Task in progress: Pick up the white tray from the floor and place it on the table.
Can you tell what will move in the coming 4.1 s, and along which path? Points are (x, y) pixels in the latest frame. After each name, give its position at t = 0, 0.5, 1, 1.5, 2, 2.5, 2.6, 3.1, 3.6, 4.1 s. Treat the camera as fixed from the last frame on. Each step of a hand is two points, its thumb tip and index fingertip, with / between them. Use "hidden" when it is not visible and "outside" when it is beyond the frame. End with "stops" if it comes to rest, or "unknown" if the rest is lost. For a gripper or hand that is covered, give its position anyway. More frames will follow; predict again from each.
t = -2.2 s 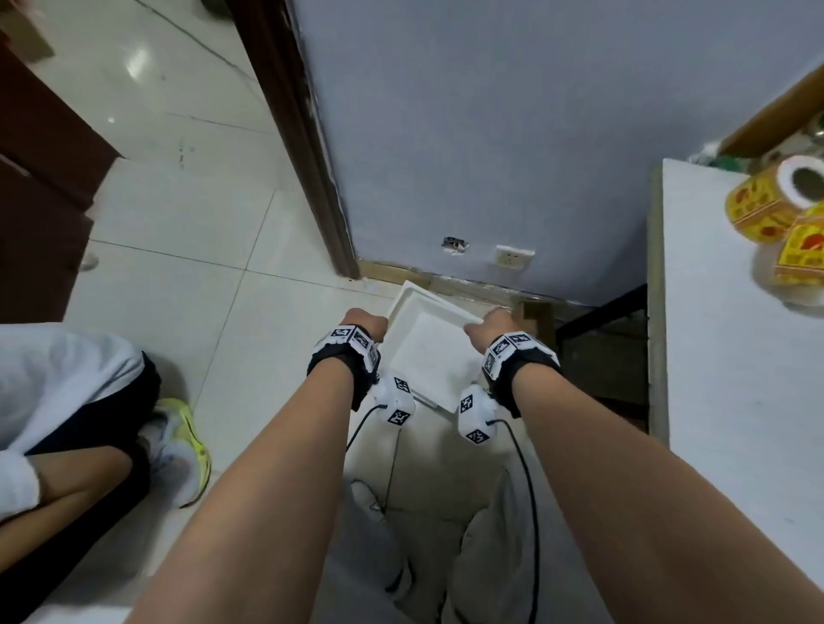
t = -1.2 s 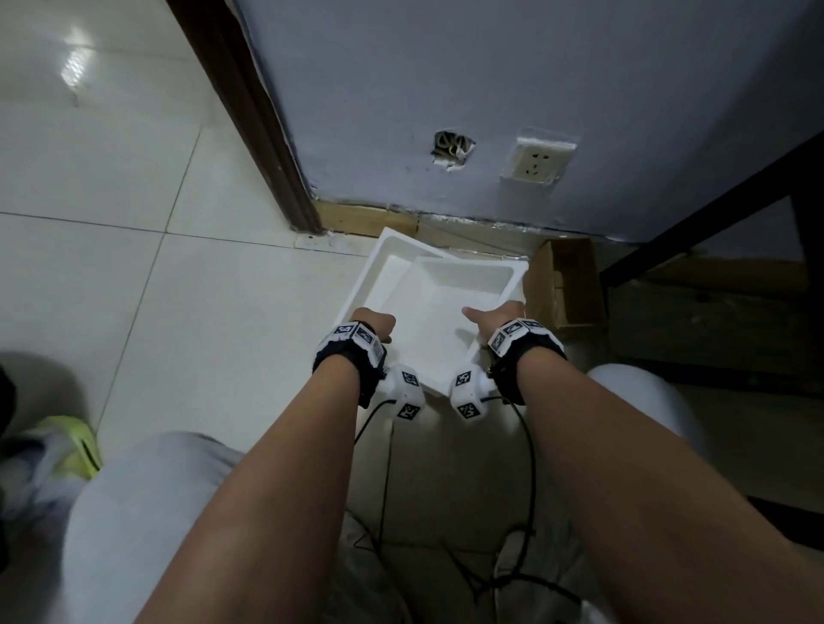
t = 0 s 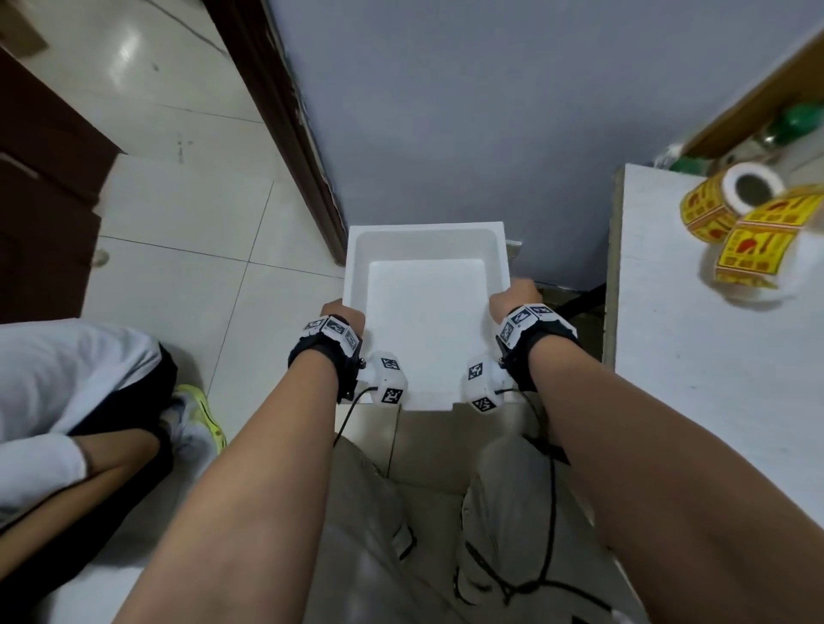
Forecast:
white plastic tray: (427, 313) (473, 295) (642, 250) outside outside outside outside outside outside outside
left hand: (359, 319)/(359, 313) (370, 289)/(366, 286) (477, 233)/(443, 232) (726, 87)/(645, 104) outside outside outside outside outside outside
right hand: (497, 299)/(498, 296) (581, 283)/(568, 283) (806, 225)/(773, 221) outside outside outside outside outside outside outside

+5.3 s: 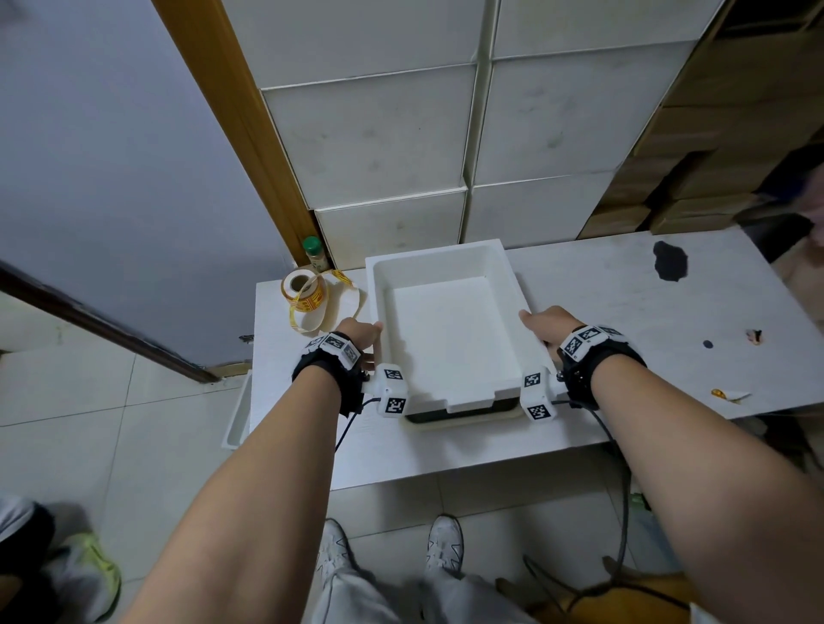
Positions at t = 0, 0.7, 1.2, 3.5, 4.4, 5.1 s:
white plastic tray: (239, 414) (239, 414) (239, 414) (239, 414) (257, 416) (264, 416)
left hand: (377, 324)/(364, 333) (392, 338)/(384, 354) (390, 336)/(386, 354) (144, 444)/(151, 446) (222, 433)/(221, 433) (240, 436)/(236, 436)
right hand: (518, 313)/(530, 332) (531, 328)/(547, 341) (526, 330)/(540, 342) (220, 415)/(225, 419) (284, 428)/(296, 427) (290, 428)/(298, 427)

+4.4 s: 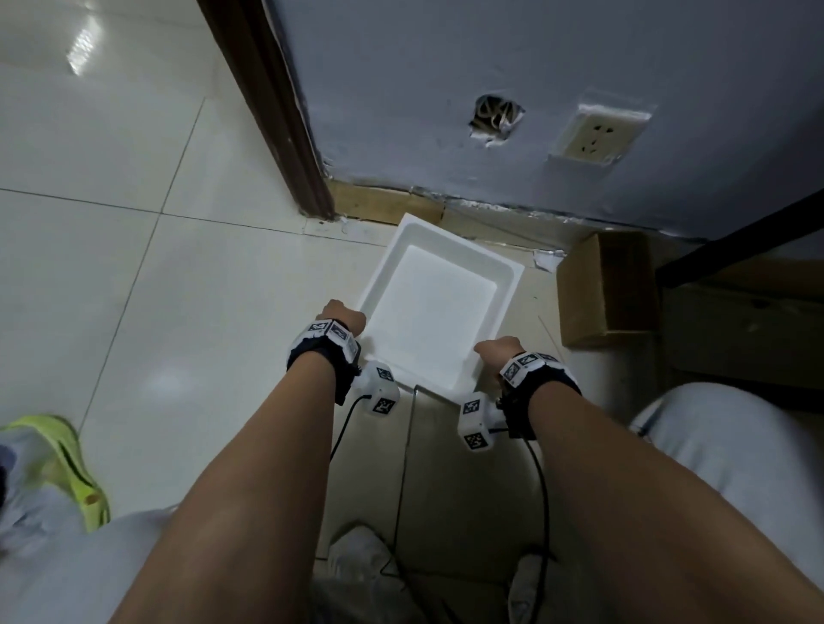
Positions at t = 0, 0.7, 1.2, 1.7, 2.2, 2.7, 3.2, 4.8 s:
white plastic tray: (435, 309) (449, 311) (436, 276) (416, 196) outside hidden hidden hidden
left hand: (353, 320)/(345, 318) (388, 337)/(373, 333) (346, 291)/(336, 294) (255, 227)/(225, 251) outside/(49, 31) unknown
right hand: (477, 349)/(489, 353) (496, 354)/(498, 357) (510, 295)/(529, 318) (564, 224)/(587, 259) outside unknown

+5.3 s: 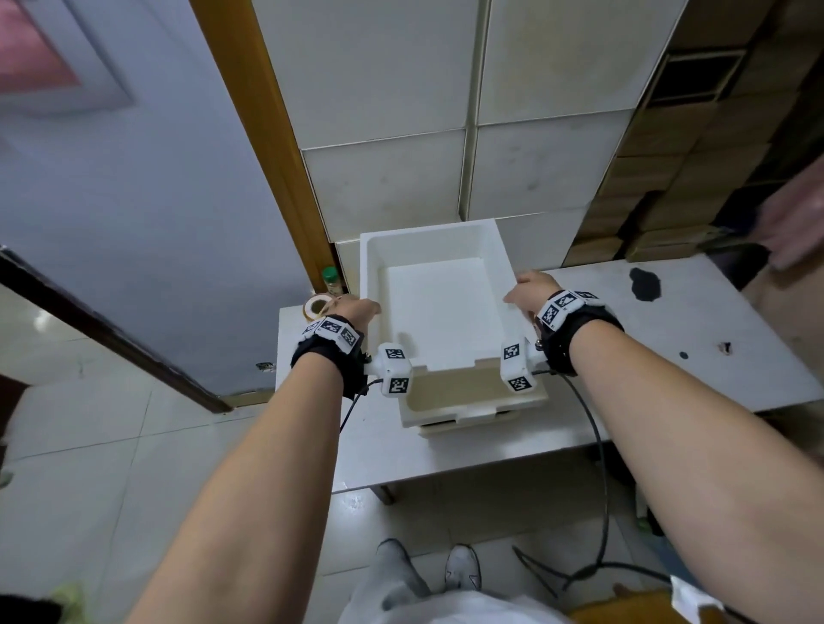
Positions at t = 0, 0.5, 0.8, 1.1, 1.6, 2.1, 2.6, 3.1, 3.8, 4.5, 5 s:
white plastic tray: (439, 299) (453, 306) (463, 306) (470, 316) (468, 323) (465, 332) stops
left hand: (382, 309)/(368, 314) (394, 326)/(389, 320) (404, 320)/(399, 321) (404, 327)/(398, 344) (400, 338)/(397, 357) (403, 352)/(396, 354) (405, 361)/(394, 352) (402, 342)/(398, 349) (403, 353)/(400, 355) (399, 354)/(402, 354) (404, 347)/(404, 350)
right hand: (512, 300)/(507, 297) (528, 311)/(521, 306) (532, 309)/(527, 305) (535, 313)/(545, 316) (531, 322)/(525, 321) (531, 333)/(526, 333) (529, 341)/(523, 343) (519, 333)/(530, 347) (512, 334)/(526, 347) (519, 340)/(534, 354) (515, 342)/(532, 355)

